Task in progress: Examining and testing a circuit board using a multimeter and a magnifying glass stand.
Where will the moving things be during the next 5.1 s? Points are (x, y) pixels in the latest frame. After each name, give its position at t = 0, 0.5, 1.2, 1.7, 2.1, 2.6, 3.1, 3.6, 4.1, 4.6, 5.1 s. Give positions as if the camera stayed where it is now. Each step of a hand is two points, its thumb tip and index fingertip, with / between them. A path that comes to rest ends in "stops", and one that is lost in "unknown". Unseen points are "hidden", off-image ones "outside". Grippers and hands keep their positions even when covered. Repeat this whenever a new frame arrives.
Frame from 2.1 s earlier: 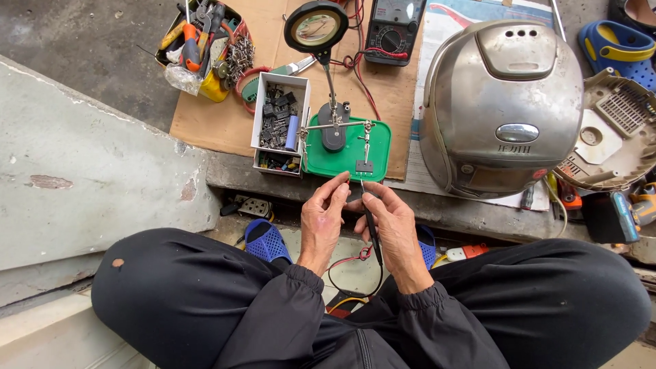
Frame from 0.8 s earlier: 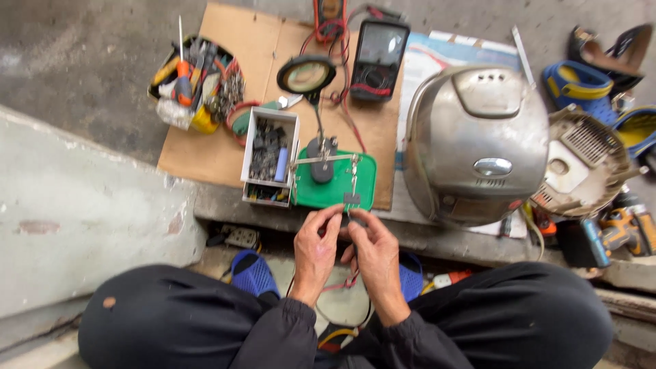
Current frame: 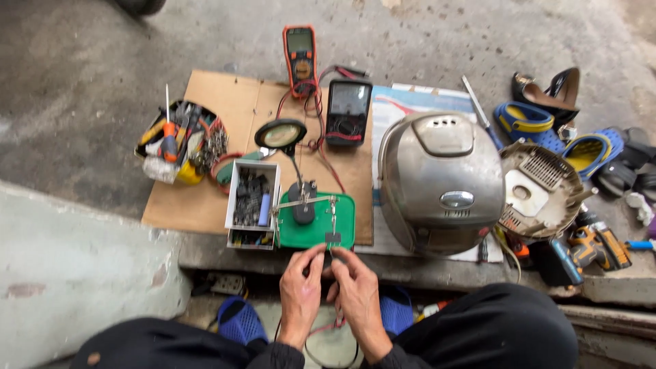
black multimeter probe: (332, 260) (339, 277) (334, 287) (333, 280) (333, 280) (346, 276) (349, 280) (343, 280) (348, 279) (342, 282) (340, 279)
red multimeter probe: hidden hidden hidden hidden (324, 262) (325, 263) (328, 281) (328, 274) (330, 276) (330, 286) (329, 285)
left hand: (319, 260)/(325, 251) (319, 259)/(322, 252) (321, 258)/(325, 248) (322, 259)/(326, 250) (321, 261)/(325, 253) (325, 261)/(326, 253) (331, 257)/(332, 248) stops
right hand: (336, 266)/(331, 251) (340, 264)/(335, 254) (327, 266)/(331, 250) (324, 258)/(327, 262) (327, 260)/(330, 263) (344, 259)/(342, 253) (346, 261)/(344, 256) (340, 261)/(337, 250) (347, 260)/(347, 256) (337, 262)/(337, 261) (335, 260)/(336, 260)

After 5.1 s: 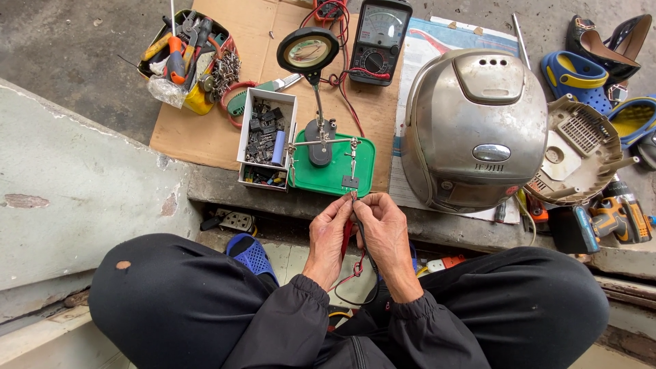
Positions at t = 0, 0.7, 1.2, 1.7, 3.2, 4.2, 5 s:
black multimeter probe: (360, 225) (359, 224) (358, 224) (356, 222) (356, 201) stops
red multimeter probe: (346, 231) (346, 231) (346, 230) (346, 229) (343, 200) hidden hidden
left hand: (355, 202)/(357, 194) (352, 203)/(355, 195) (352, 203)/(355, 195) (345, 202)/(356, 196) (348, 203)/(342, 194) (347, 205)/(344, 193) (340, 197)/(340, 191)
right hand: (356, 205)/(356, 206) (357, 204)/(356, 205) (355, 203)/(356, 205) (355, 203)/(354, 207) (364, 203)/(357, 192) stops

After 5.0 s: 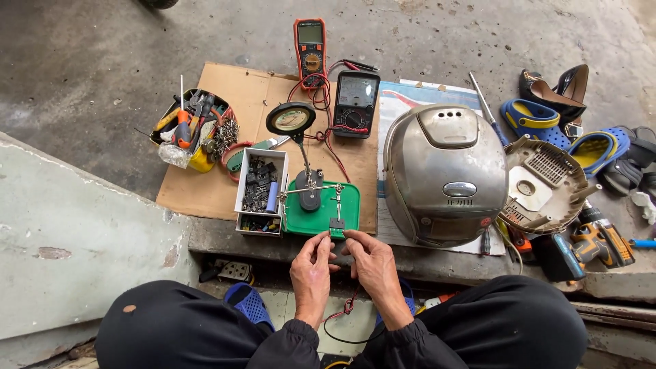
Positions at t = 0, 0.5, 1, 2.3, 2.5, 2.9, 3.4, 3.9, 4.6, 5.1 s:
black multimeter probe: (344, 242) (343, 241) (348, 287) (306, 239) (318, 238) (325, 238) hidden hidden hidden hidden
red multimeter probe: hidden hidden (330, 271) (357, 242) (351, 241) (344, 240) hidden hidden hidden hidden
left hand: (327, 239)/(329, 234) (324, 238)/(327, 232) (327, 251)/(332, 246) (307, 241)/(306, 239) (315, 242)/(319, 237) (325, 242)/(325, 233) stops
right hand: (351, 244)/(344, 234) (348, 242)/(342, 233) (342, 264)/(335, 266) (363, 237)/(362, 232) (355, 242)/(351, 239) (349, 244)/(344, 236) stops

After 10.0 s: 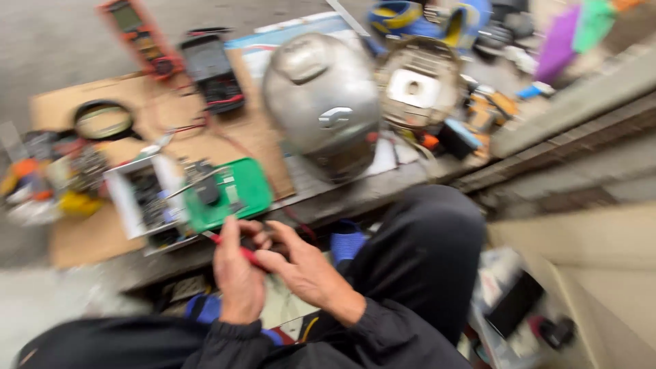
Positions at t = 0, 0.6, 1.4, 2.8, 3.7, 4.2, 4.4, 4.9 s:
black multimeter probe: (262, 242) (234, 265) (244, 282) hidden hidden hidden hidden (307, 233)
red multimeter probe: (240, 251) (228, 256) (245, 276) hidden hidden hidden hidden (297, 235)
small black power adapter with cable: hidden hidden hidden (164, 299) (128, 317) (55, 283) (71, 245) (108, 231)
left hand: (227, 222)/(251, 230) (208, 260)/(216, 241) (206, 278)/(221, 266) (196, 347)/(181, 343) (146, 338)/(151, 336) (21, 307)/(33, 303) (104, 290)/(111, 290) (159, 278)/(157, 274)
right hand: (261, 260)/(263, 227) (259, 275)/(253, 287) (258, 290)/(254, 281) unknown

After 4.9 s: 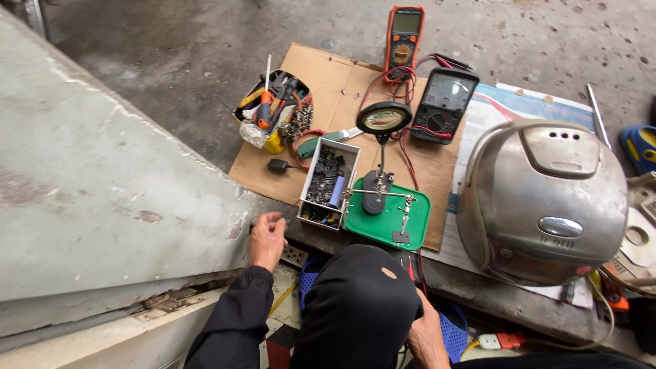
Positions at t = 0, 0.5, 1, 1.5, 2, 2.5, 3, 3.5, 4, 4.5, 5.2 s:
black multimeter probe: (421, 275) (430, 270) (430, 230) stops
red multimeter probe: (411, 271) (436, 273) (442, 245) stops
left hand: (282, 223)/(281, 218) (283, 200)/(281, 187) (288, 237)/(288, 235) (303, 205)/(305, 195) (307, 195)/(310, 179) (315, 182)/(316, 166) (311, 184)/(309, 180) (312, 192)/(316, 175) (329, 184)/(330, 168) (331, 186)/(329, 175) (311, 169)/(310, 171)
right hand: (394, 307)/(400, 289) (417, 282)/(421, 272) (435, 274)/(440, 253) (604, 367)/(620, 307) (541, 320)/(550, 283) (540, 329)/(548, 290) (545, 330)/(555, 294) (555, 331)/(565, 295) (559, 327)/(569, 289) (564, 330)/(575, 293) (562, 336)/(573, 300)

